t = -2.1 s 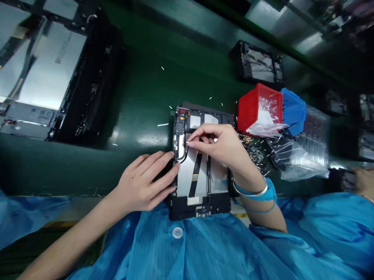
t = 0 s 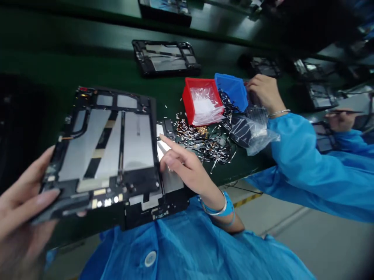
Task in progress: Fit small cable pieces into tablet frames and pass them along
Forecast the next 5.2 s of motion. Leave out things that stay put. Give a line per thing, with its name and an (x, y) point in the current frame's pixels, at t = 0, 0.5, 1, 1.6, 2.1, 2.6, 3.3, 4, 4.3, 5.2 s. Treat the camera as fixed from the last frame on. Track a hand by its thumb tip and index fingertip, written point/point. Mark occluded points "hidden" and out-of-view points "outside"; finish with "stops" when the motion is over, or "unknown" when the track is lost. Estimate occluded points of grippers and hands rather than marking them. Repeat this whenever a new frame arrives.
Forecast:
black tablet frame: (165, 57) (165, 57) (165, 57) (165, 57) (165, 57) (165, 57) (165, 57) (102, 46) (116, 45) (150, 160)
small black cable piece: hidden (213, 140) (212, 151) (222, 150) (197, 135) (214, 94) (203, 98) (201, 105) (199, 110) (182, 126)
right hand: (164, 157)/(158, 135) (214, 142)/(212, 142) (212, 147)/(205, 150) (231, 150)/(224, 156) (205, 137)/(198, 137) (214, 101)/(207, 95) (205, 100)/(200, 96) (199, 109)/(196, 113) (200, 108)/(195, 118) (180, 122)/(181, 133)

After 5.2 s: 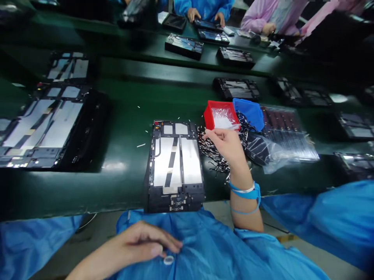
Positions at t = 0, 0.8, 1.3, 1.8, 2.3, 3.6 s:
small black cable piece: (205, 134) (172, 153) (167, 162) (155, 152) (157, 153) (160, 144)
left hand: (169, 246)/(181, 247) (183, 171)/(184, 174) (162, 169)/(164, 183) (143, 172)/(147, 159) (147, 175)/(151, 161) (152, 173)/(159, 161)
right hand: (204, 130)/(203, 140) (170, 122)/(168, 143) (162, 151)/(174, 155) (149, 145)/(161, 151) (151, 145)/(163, 152) (157, 140)/(160, 143)

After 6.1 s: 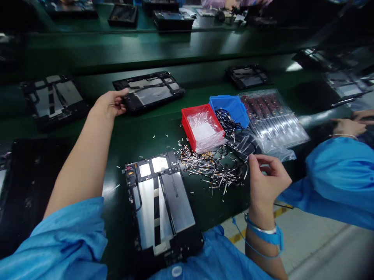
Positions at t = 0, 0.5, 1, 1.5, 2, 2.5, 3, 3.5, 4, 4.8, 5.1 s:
black tablet frame: (149, 89) (163, 101) (156, 218) stops
small black cable piece: (248, 159) (239, 171) (218, 186) (162, 211) (154, 181) (156, 167) (159, 170) (155, 176) (153, 179) (131, 209) (121, 238)
left hand: (129, 89)/(126, 94) (142, 105)/(141, 104) outside/(140, 268) (159, 229)/(166, 228) (157, 176)/(156, 178) (157, 182)/(157, 183) (157, 183)/(160, 182) (154, 179)/(163, 176) (154, 177)/(158, 179) (129, 211)/(135, 223) (82, 254)/(87, 241)
right hand: (250, 155)/(250, 157) (237, 182)/(237, 164) (210, 191)/(213, 188) (158, 214)/(164, 216) (199, 151)/(200, 151) (156, 171)/(160, 173) (156, 168)/(161, 167) (156, 172)/(154, 177) (152, 177)/(149, 179) (136, 203)/(130, 213) (120, 230)/(122, 230)

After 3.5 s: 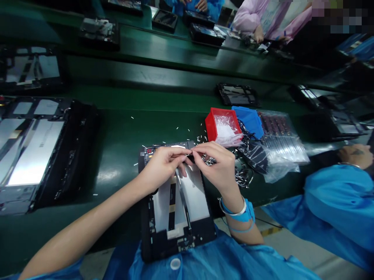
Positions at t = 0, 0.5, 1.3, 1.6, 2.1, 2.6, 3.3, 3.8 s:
small black cable piece: (191, 154) (188, 156) (175, 171) (155, 197) (155, 189) (155, 187) (157, 183) (157, 178)
left hand: (187, 157)/(195, 156) (188, 155)/(191, 157) (177, 171)/(177, 184) (121, 203)/(127, 193) (140, 218)/(148, 201) (141, 215)/(146, 201) (147, 217)/(151, 200) (150, 221)/(157, 200)
right hand: (195, 150)/(190, 154) (189, 153)/(186, 155) (179, 168)/(173, 175) (155, 191)/(157, 190) (156, 181)/(156, 182) (163, 171)/(161, 178) (156, 173)/(156, 168) (158, 170)/(159, 171)

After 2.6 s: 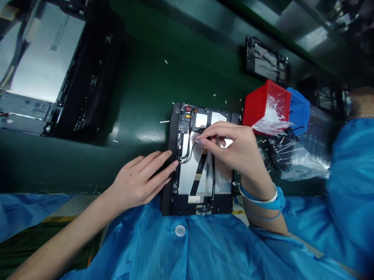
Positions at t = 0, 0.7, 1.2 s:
small black cable piece: (189, 152) (190, 148) (190, 142)
left hand: (166, 175)/(176, 163) (173, 179)/(180, 164) (176, 183)/(185, 166)
right hand: (203, 137)/(199, 143) (193, 137)/(193, 131) (193, 134)/(195, 135)

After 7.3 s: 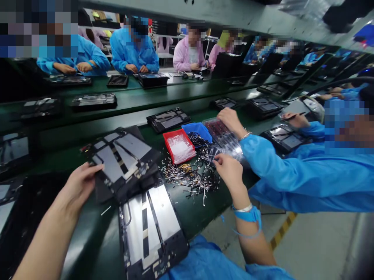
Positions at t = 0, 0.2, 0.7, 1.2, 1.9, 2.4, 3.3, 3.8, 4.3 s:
black tablet frame: (120, 156) (121, 203) (150, 223) (152, 220) stops
small black cable piece: hidden hidden (208, 159) (210, 156) (201, 167) (157, 204) (158, 203) (164, 211) (160, 209)
left hand: (108, 162)/(106, 159) (111, 216)/(106, 194) (127, 225)/(127, 211) (139, 203)/(145, 192) (149, 189)/(156, 187) (158, 191)/(160, 198) (153, 192)/(162, 178) (141, 180)/(146, 170) (148, 189)/(148, 184)
right hand: (217, 160)/(214, 159) (215, 157)/(211, 158) (207, 158)/(206, 160) (208, 155)/(207, 155) (202, 163)/(200, 165) (165, 184)/(159, 188) (156, 179)/(153, 181) (167, 204)/(165, 203) (167, 180)/(159, 175)

